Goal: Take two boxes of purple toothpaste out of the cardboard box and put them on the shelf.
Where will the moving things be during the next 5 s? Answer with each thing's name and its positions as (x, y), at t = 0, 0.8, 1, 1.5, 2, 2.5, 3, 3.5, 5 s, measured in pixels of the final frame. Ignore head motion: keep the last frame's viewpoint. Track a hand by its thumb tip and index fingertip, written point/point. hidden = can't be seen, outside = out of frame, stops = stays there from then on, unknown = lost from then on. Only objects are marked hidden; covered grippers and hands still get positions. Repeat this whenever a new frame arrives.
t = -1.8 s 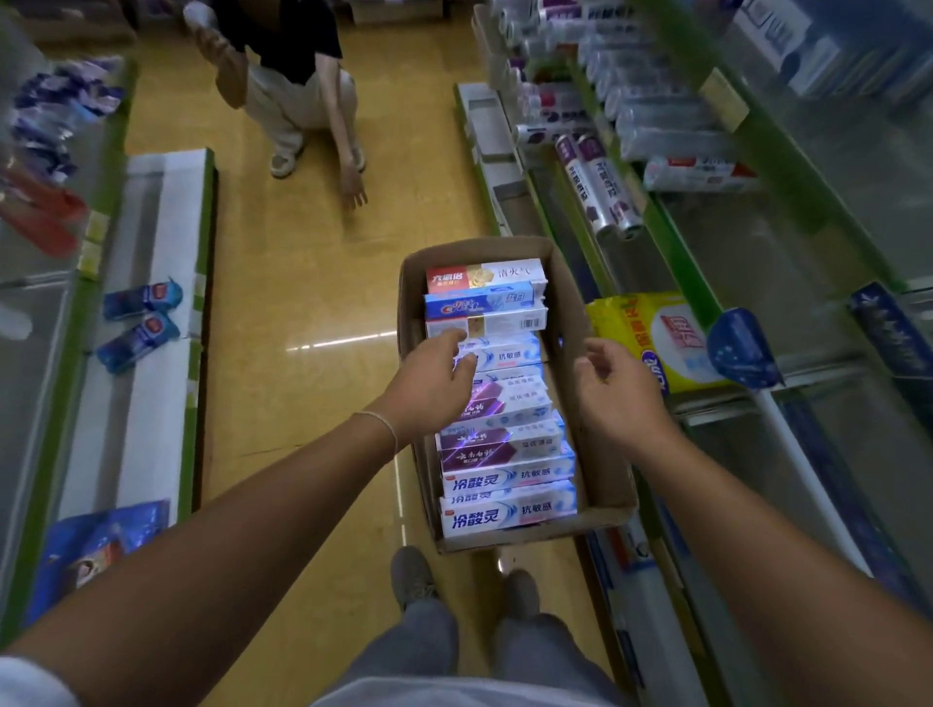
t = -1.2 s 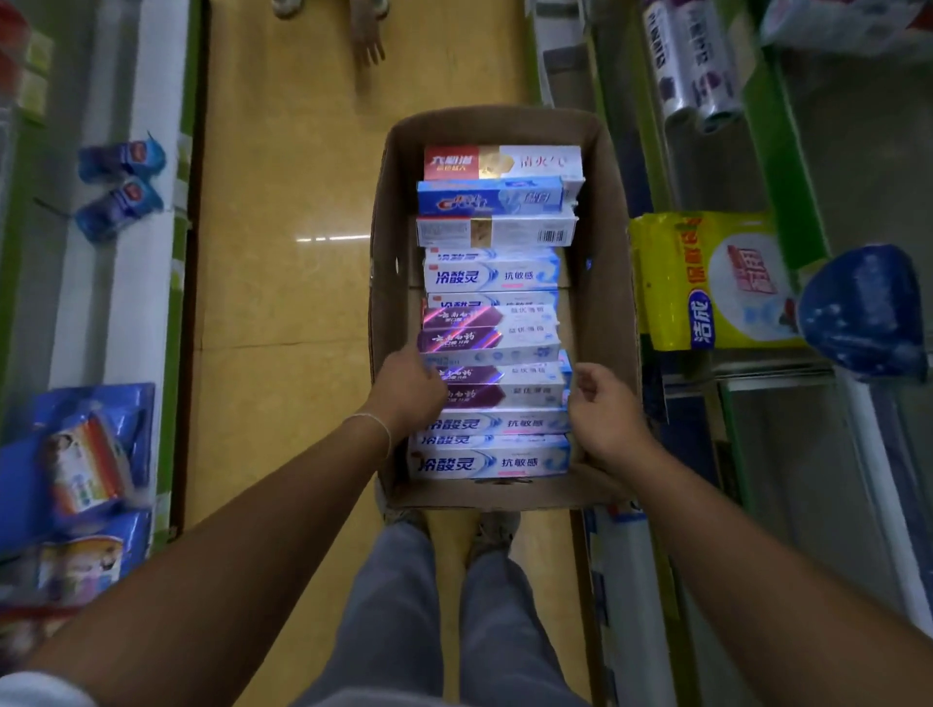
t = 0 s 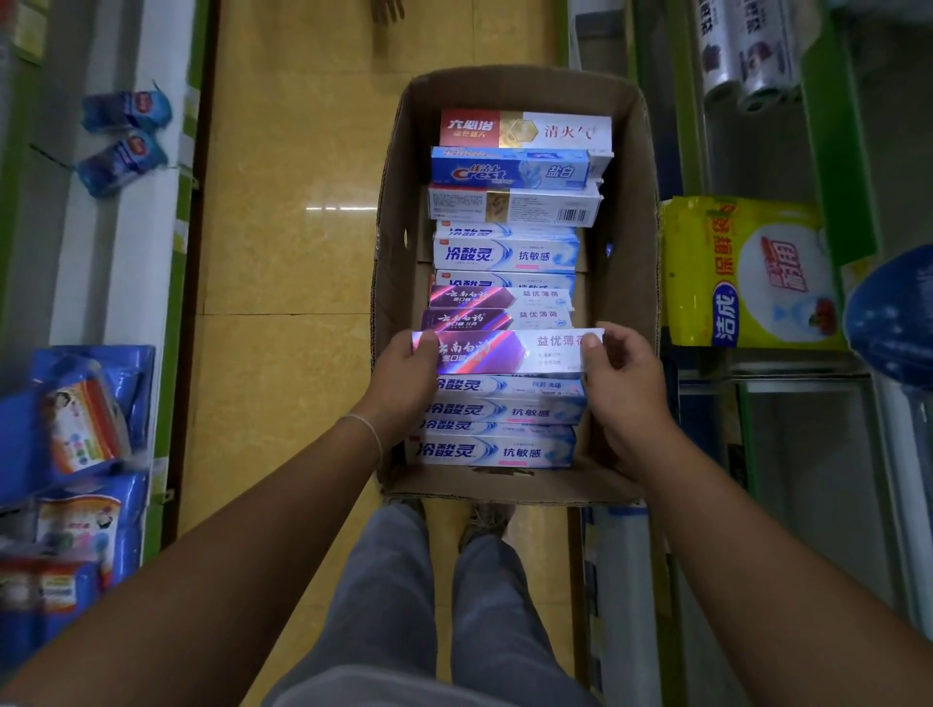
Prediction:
purple toothpaste box: (507, 351) (478, 245) (484, 249) (489, 278) (488, 285) (540, 274) (638, 362) hidden hidden
purple toothpaste box: (496, 319) (496, 319) (495, 324) (496, 328) (508, 328) (593, 176) outside hidden hidden
left hand: (427, 326)/(437, 340) (379, 222)/(387, 233) (385, 222)/(393, 234) (394, 246)/(403, 257) (380, 247)/(399, 261) (385, 169)/(404, 188) (473, 105)/(502, 166) unknown
right hand: (589, 335)/(595, 326) (601, 306)/(594, 298) (571, 308)/(576, 309) (544, 327)/(562, 323) (570, 321)/(573, 305) (722, 208)/(742, 162) outside unknown

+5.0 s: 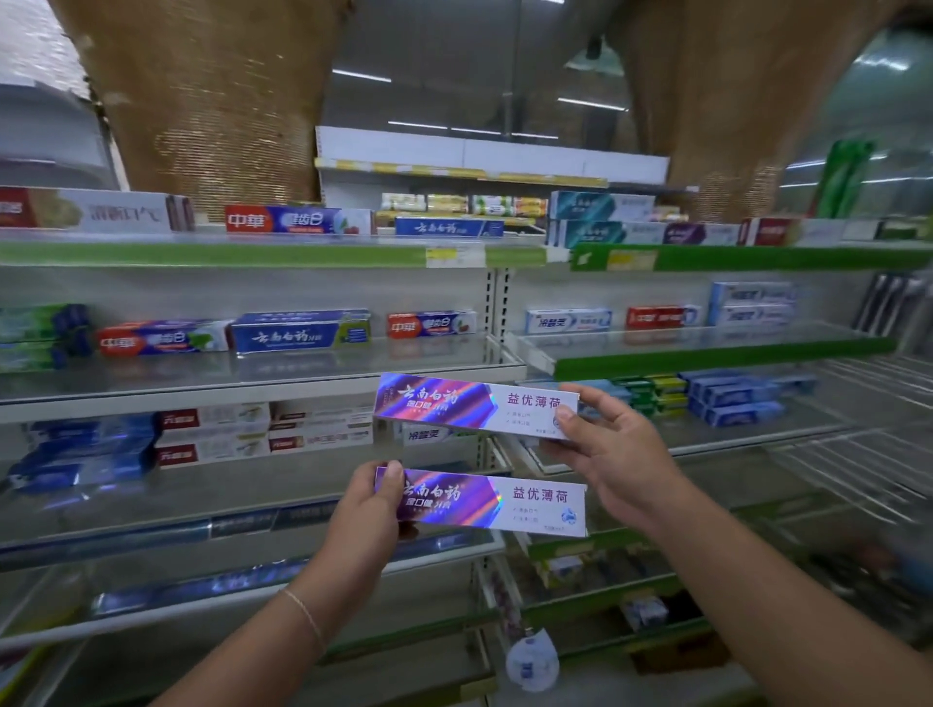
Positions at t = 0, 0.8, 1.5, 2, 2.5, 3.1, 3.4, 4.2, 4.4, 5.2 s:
purple toothpaste box: (484, 501) (639, 465) (893, 410) (912, 328) (849, 250) (811, 211) (790, 217) (785, 200) (787, 200) (802, 213)
purple toothpaste box: (477, 405) (652, 383) (923, 345) (925, 273) (834, 204) (756, 170) (726, 180) (708, 219) (710, 219) hidden
left hand: (395, 462)/(412, 471) (564, 411)/(577, 426) (769, 367)/(783, 379) (786, 300)/(799, 310) (754, 226)/(753, 238) (714, 185)/(708, 198) (696, 190)/(690, 203) (688, 175)/(686, 188) (686, 175)/(690, 189) (697, 191)/(696, 196)
right hand: (555, 416)/(554, 393) (740, 413)/(745, 391) outside outside (884, 222)/(886, 208) (792, 182)/(788, 171) (754, 189)/(758, 179) (735, 209)/(736, 204) (737, 209)/(738, 204) (765, 213)/(756, 208)

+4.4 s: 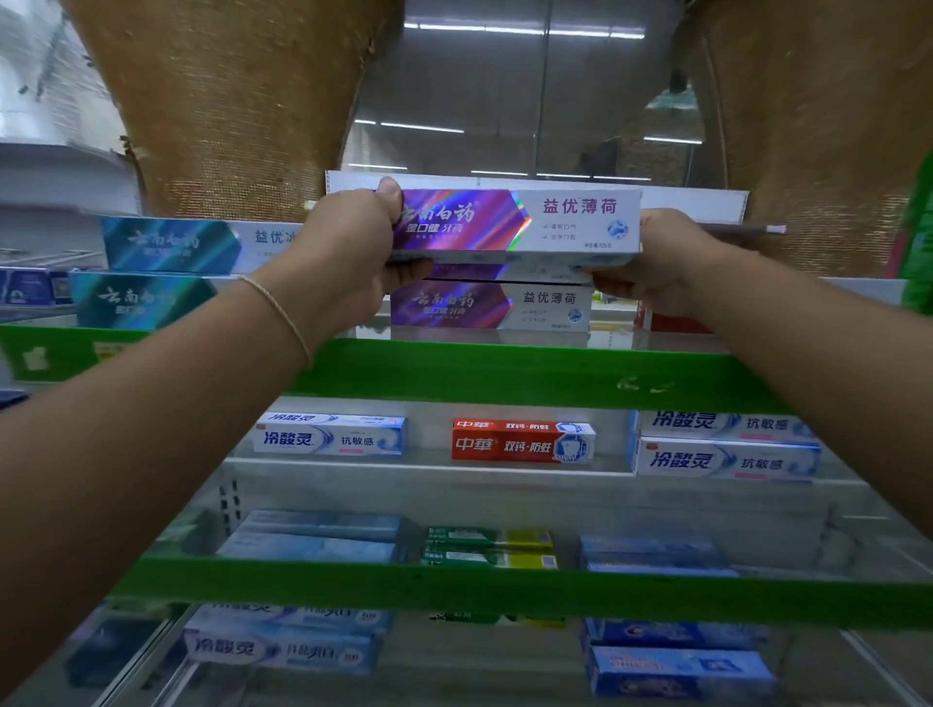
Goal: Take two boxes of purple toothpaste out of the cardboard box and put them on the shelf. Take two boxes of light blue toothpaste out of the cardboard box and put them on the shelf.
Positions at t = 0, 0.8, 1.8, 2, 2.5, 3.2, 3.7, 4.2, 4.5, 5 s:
purple toothpaste box: (513, 223) (509, 261) (473, 311) (462, 312) (416, 331) (416, 331) hidden hidden hidden hidden
left hand: (392, 177)/(404, 208) (403, 210)/(414, 222) (398, 268)/(398, 286) (401, 267)/(398, 282) (398, 238)/(396, 216) (117, 285)/(130, 259) outside unknown
right hand: (574, 251)/(567, 241) (584, 261)/(590, 249) (561, 298)/(579, 290) (560, 297)/(579, 291) (530, 248)/(533, 241) (214, 274)/(230, 282) outside unknown

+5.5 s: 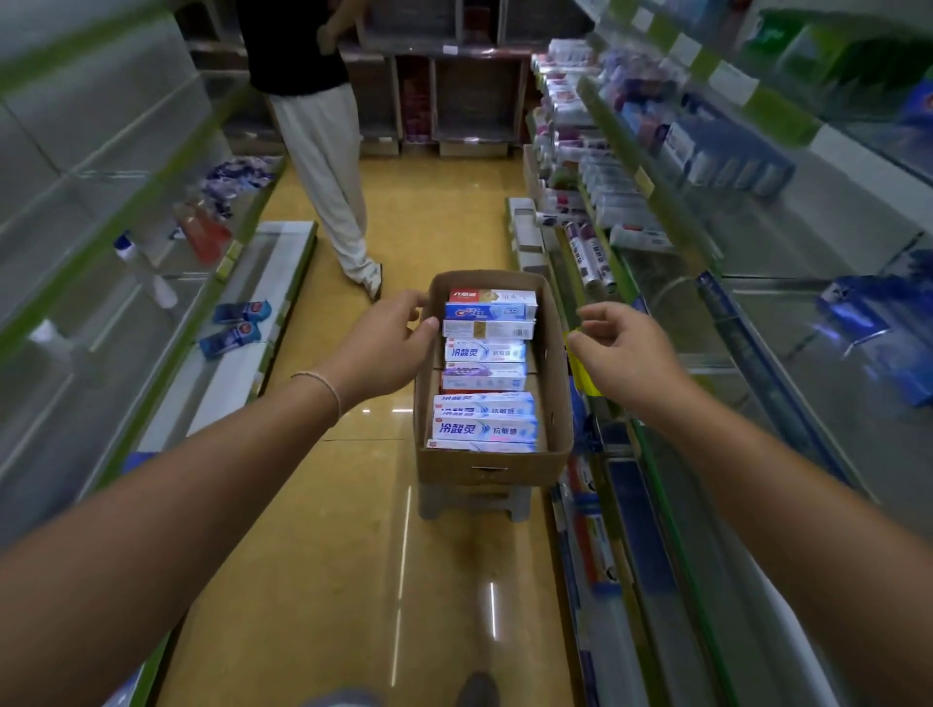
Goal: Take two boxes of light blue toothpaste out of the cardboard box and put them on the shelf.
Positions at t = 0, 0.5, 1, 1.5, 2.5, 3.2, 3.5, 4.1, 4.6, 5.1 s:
light blue toothpaste box: (484, 413) (484, 413) (484, 413) (484, 413) (487, 409) (491, 394) (498, 364) (524, 255) (541, 222) (625, 325)
light blue toothpaste box: (484, 399) (484, 399) (484, 399) (484, 399) (483, 403) (489, 386) (502, 338) (524, 229) (566, 169) (655, 245)
left hand: (438, 314)/(432, 293) (443, 310)/(443, 304) (456, 341)/(449, 333) (454, 400)/(429, 400) (469, 425)/(450, 413) (451, 387)/(451, 395) (453, 354)/(453, 367) (461, 235)/(473, 247) (480, 181)/(488, 206) (575, 234)/(578, 266)
right hand: (564, 329)/(575, 309) (538, 331)/(546, 320) (525, 359)/(534, 354) (521, 399)/(525, 392) (513, 401)/(523, 393) (519, 373)/(527, 378) (542, 335)/(540, 334) (575, 226)/(573, 226) (639, 180)/(638, 179) (770, 293)/(773, 289)

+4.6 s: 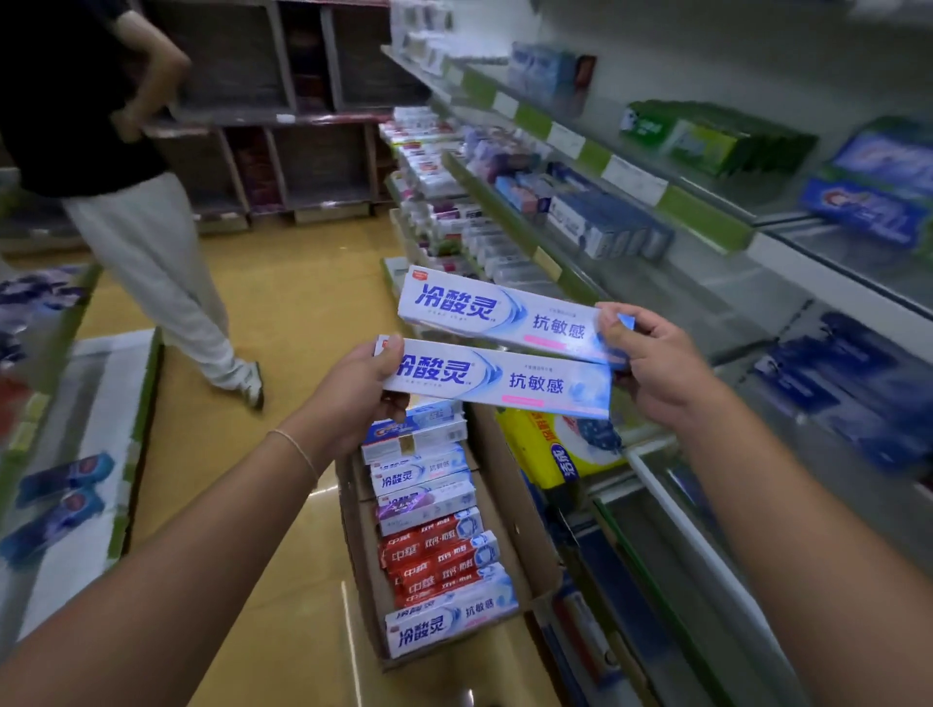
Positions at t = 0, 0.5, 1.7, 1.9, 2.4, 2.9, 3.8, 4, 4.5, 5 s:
light blue toothpaste box: (493, 378) (660, 527) hidden hidden hidden hidden hidden hidden hidden hidden
light blue toothpaste box: (515, 319) (709, 460) hidden hidden hidden hidden hidden hidden hidden hidden
left hand: (400, 337)/(415, 360) (559, 413)/(564, 440) unknown
right hand: (595, 314)/(594, 313) (854, 494)/(852, 486) unknown

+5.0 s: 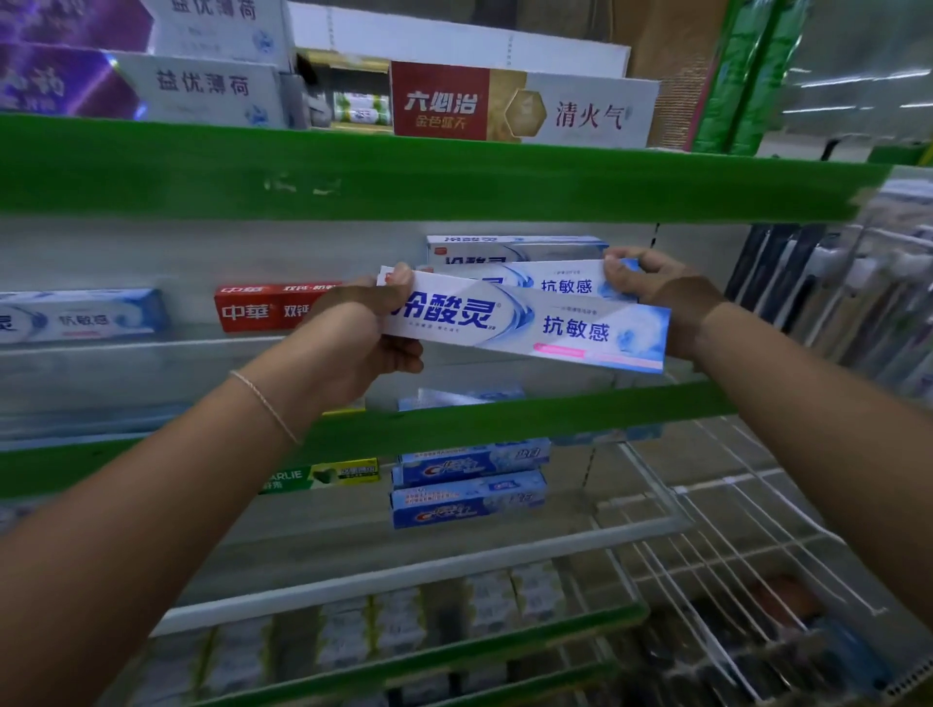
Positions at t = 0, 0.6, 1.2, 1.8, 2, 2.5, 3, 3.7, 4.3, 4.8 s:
light blue toothpaste box: (525, 319) (501, 327) (511, 322) (517, 269) (519, 261) (518, 274) (504, 274) (489, 265) (489, 265) hidden
light blue toothpaste box: (528, 278) (509, 291) (508, 291) (497, 322) (497, 322) (497, 322) (497, 322) (497, 322) (497, 322) hidden
left hand: (413, 271)/(423, 296) (446, 291)/(456, 314) (468, 284)/(476, 306) (471, 237)/(479, 258) (485, 220)/(479, 244) (489, 254)/(451, 245) (469, 252)/(441, 254) (399, 277)/(391, 261) outside unknown
right hand: (602, 266)/(604, 260) (602, 320)/(593, 296) (604, 312)/(601, 302) (630, 231)/(632, 244) (631, 234)/(634, 242) (624, 238)/(632, 244) (611, 236)/(614, 245) (576, 244)/(561, 236) (57, 339)/(84, 310) unknown

